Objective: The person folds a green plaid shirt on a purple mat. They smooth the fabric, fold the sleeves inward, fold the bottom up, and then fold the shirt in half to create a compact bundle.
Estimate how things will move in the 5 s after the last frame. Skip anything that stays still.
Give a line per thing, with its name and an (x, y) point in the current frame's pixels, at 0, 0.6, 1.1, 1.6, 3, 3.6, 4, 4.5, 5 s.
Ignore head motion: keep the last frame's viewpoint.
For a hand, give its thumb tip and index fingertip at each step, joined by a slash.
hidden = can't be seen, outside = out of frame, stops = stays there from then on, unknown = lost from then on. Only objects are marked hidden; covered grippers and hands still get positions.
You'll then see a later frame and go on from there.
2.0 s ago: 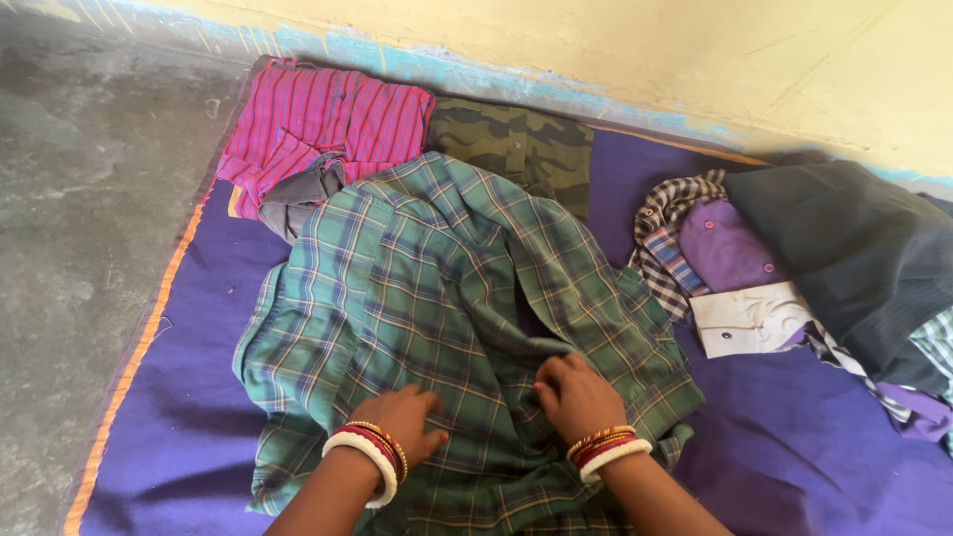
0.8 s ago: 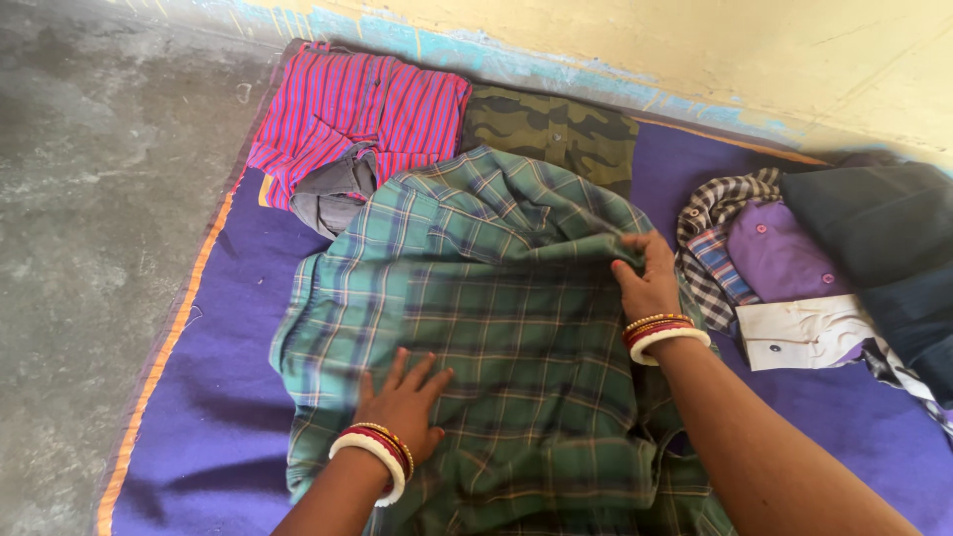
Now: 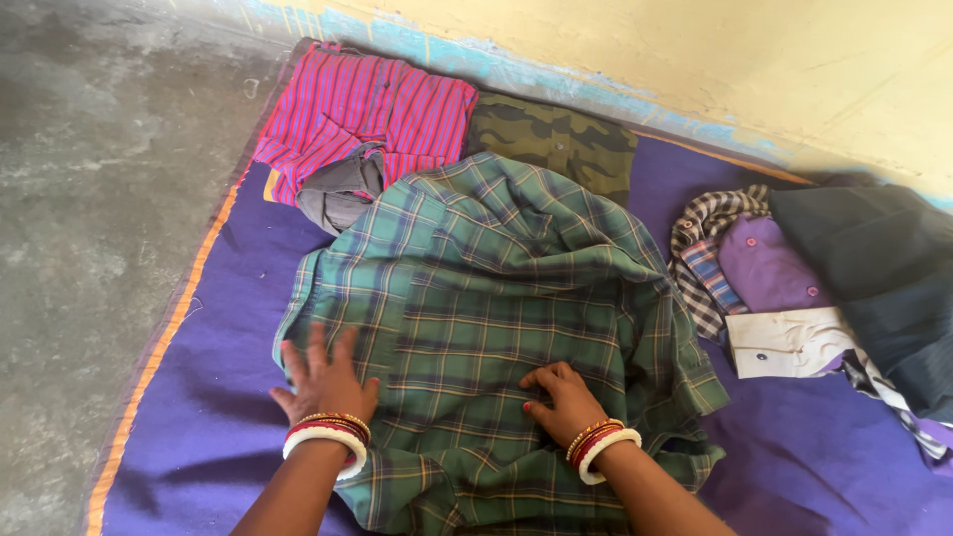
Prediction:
green plaid hooded shirt: (484, 345) (481, 344) (466, 343) (458, 347) (449, 348) (449, 349) (446, 350) (462, 350) (485, 353)
left hand: (373, 383)/(345, 326) (302, 370)/(309, 335) (408, 394)/(417, 373) (480, 473)/(516, 428) (495, 488)/(520, 446) (498, 491)/(520, 446) (508, 494)/(519, 446) (514, 495)/(524, 444) (607, 420)/(607, 390)
right hand: (528, 408)/(524, 384) (464, 430)/(457, 373) (498, 428)/(493, 377) (585, 393)/(595, 367) (623, 330)/(619, 335) (618, 344)/(621, 342) (628, 326)/(623, 332) (646, 302)/(642, 309) (656, 292)/(645, 274)

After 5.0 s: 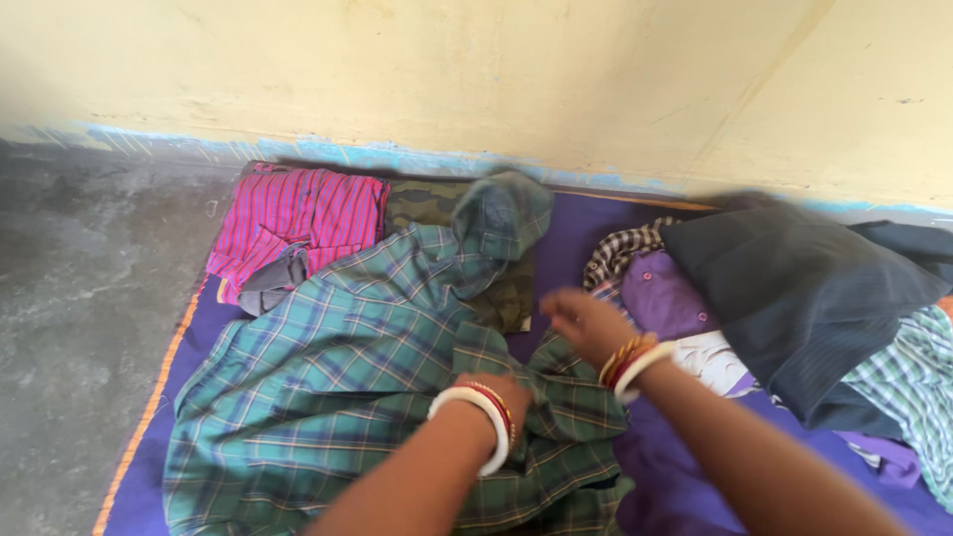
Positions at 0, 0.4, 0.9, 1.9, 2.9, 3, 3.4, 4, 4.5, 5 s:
green plaid hooded shirt: (395, 390) (390, 385) (395, 369) (396, 361) (420, 375) (418, 369) (459, 391) (451, 389) (442, 364) (451, 356)
left hand: (500, 442)/(510, 415) (514, 407)/(522, 371) (560, 360)/(564, 348) (562, 285)/(569, 278) (594, 313)/(586, 280) (576, 315)/(573, 292) (471, 328)/(477, 306) (468, 309)/(445, 279) (412, 260)/(406, 257) (446, 271)/(425, 236)
right hand: (552, 322)/(541, 307) (588, 420)/(579, 371) (573, 374)/(572, 332) (590, 418)/(577, 382) (673, 512)/(693, 495) (678, 495)/(689, 464) (570, 398)/(568, 377) (538, 330)/(534, 306) (573, 294)/(573, 290) (542, 311)/(548, 271)

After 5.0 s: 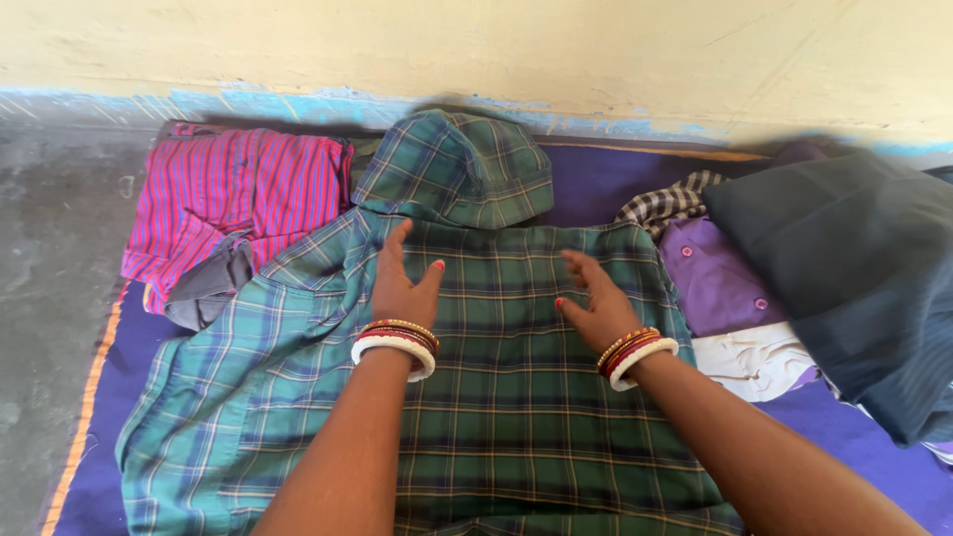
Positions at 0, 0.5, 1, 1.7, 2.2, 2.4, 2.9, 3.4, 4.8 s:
green plaid hooded shirt: (454, 372) (440, 390) (440, 433) (428, 414) (426, 387) (424, 386) (418, 394) (419, 388) (427, 362)
left hand: (438, 266)/(407, 223) (408, 291)/(405, 271) (427, 382)/(433, 357) outside outside outside (468, 515)/(463, 520) outside/(404, 465) (291, 456)/(293, 433)
right hand: (559, 304)/(563, 254) (561, 397)/(544, 374) (587, 516)/(563, 503) (596, 509)/(557, 463) (627, 508)/(565, 449) (620, 512)/(564, 450) outside/(525, 507) (567, 413)/(539, 419) (594, 474)/(573, 449)

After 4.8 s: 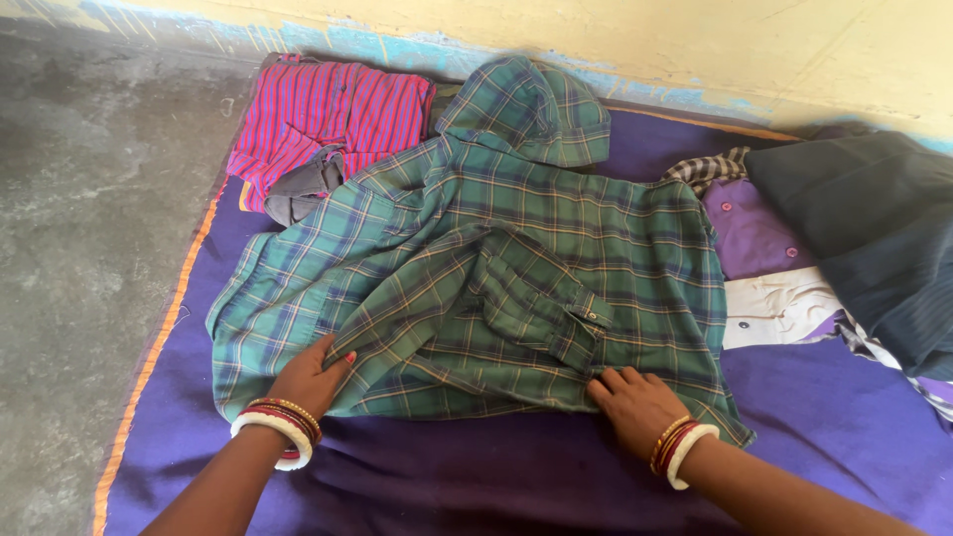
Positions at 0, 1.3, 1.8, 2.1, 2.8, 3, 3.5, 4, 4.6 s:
left hand: (352, 356)/(350, 341) (355, 382)/(322, 369) (356, 381)/(345, 381) (325, 344)/(329, 387) (343, 350)/(324, 325) (388, 344)/(378, 299) (523, 465)/(537, 424) (527, 445)/(535, 428) (536, 435)/(547, 422)
right hand: (614, 409)/(596, 388) (659, 358)/(640, 332) (656, 360)/(635, 335) (659, 360)/(638, 337) (674, 348)/(662, 321) (694, 350)/(682, 325) (691, 400)/(718, 376) (688, 405)/(706, 373) (681, 390)/(665, 385)

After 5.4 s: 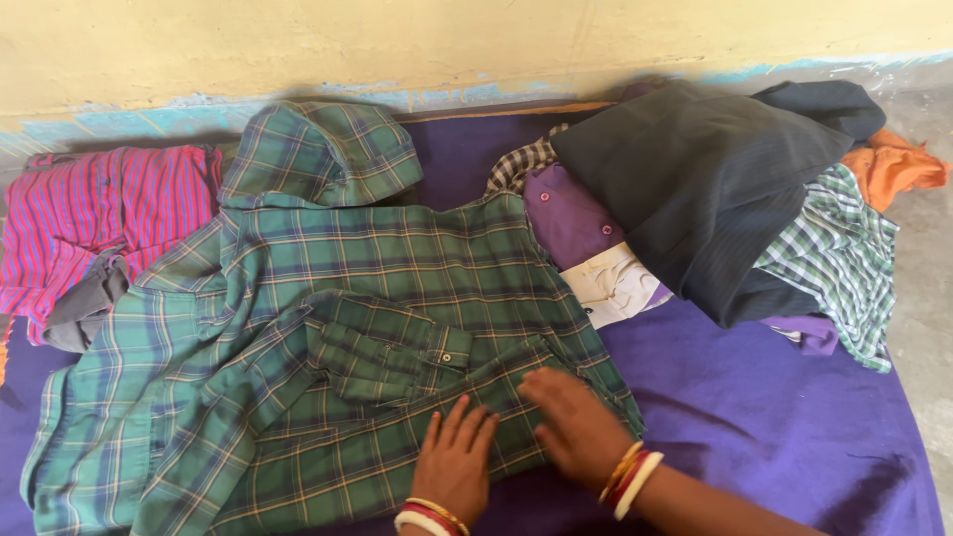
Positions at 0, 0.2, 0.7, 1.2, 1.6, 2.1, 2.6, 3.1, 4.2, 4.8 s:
left hand: (486, 454)/(490, 415) (506, 456)/(498, 400) (487, 469)/(470, 415) (473, 472)/(463, 422) (463, 459)/(457, 413) (367, 470)/(343, 421) (322, 473)/(294, 431) (381, 455)/(355, 411) (271, 493)/(275, 414) (198, 445)/(199, 417)
right hand: (542, 431)/(529, 384) (520, 454)/(506, 395) (492, 488)/(470, 426) (495, 484)/(471, 421) (466, 470)/(461, 408) (471, 446)/(480, 386) (511, 421)/(539, 368) (424, 451)/(436, 390) (333, 441)/(343, 374) (278, 459)/(239, 433)

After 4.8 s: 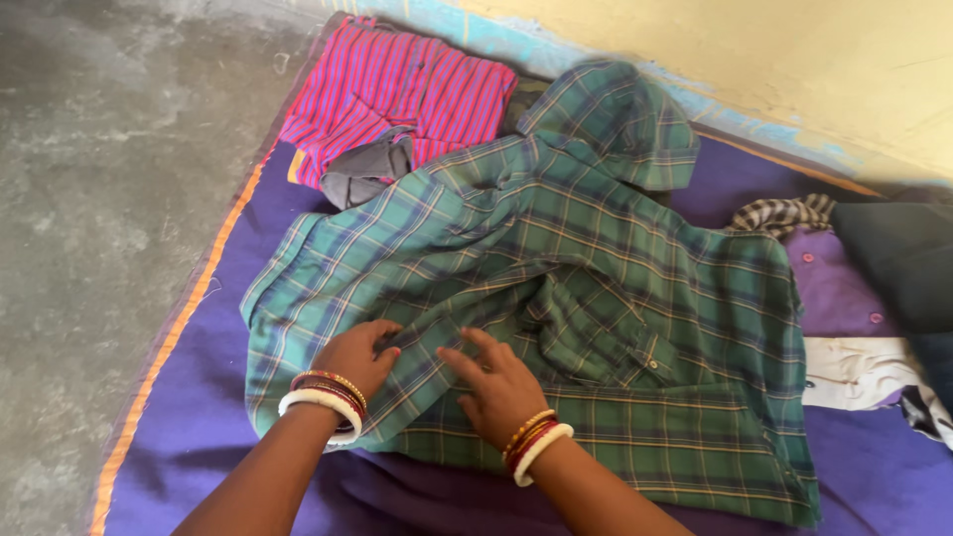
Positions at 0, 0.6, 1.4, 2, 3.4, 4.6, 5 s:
left hand: (397, 351)/(397, 324) (352, 406)/(368, 327) (284, 349)/(285, 342) (307, 370)/(292, 366) (392, 390)/(370, 330) (392, 378)/(393, 329) (400, 367)/(395, 333)
right hand: (466, 398)/(444, 358) (458, 283)/(463, 279) (432, 289)/(422, 254) (465, 381)/(471, 356) (434, 313)/(436, 263) (554, 344)/(568, 304) (631, 332)/(618, 302)

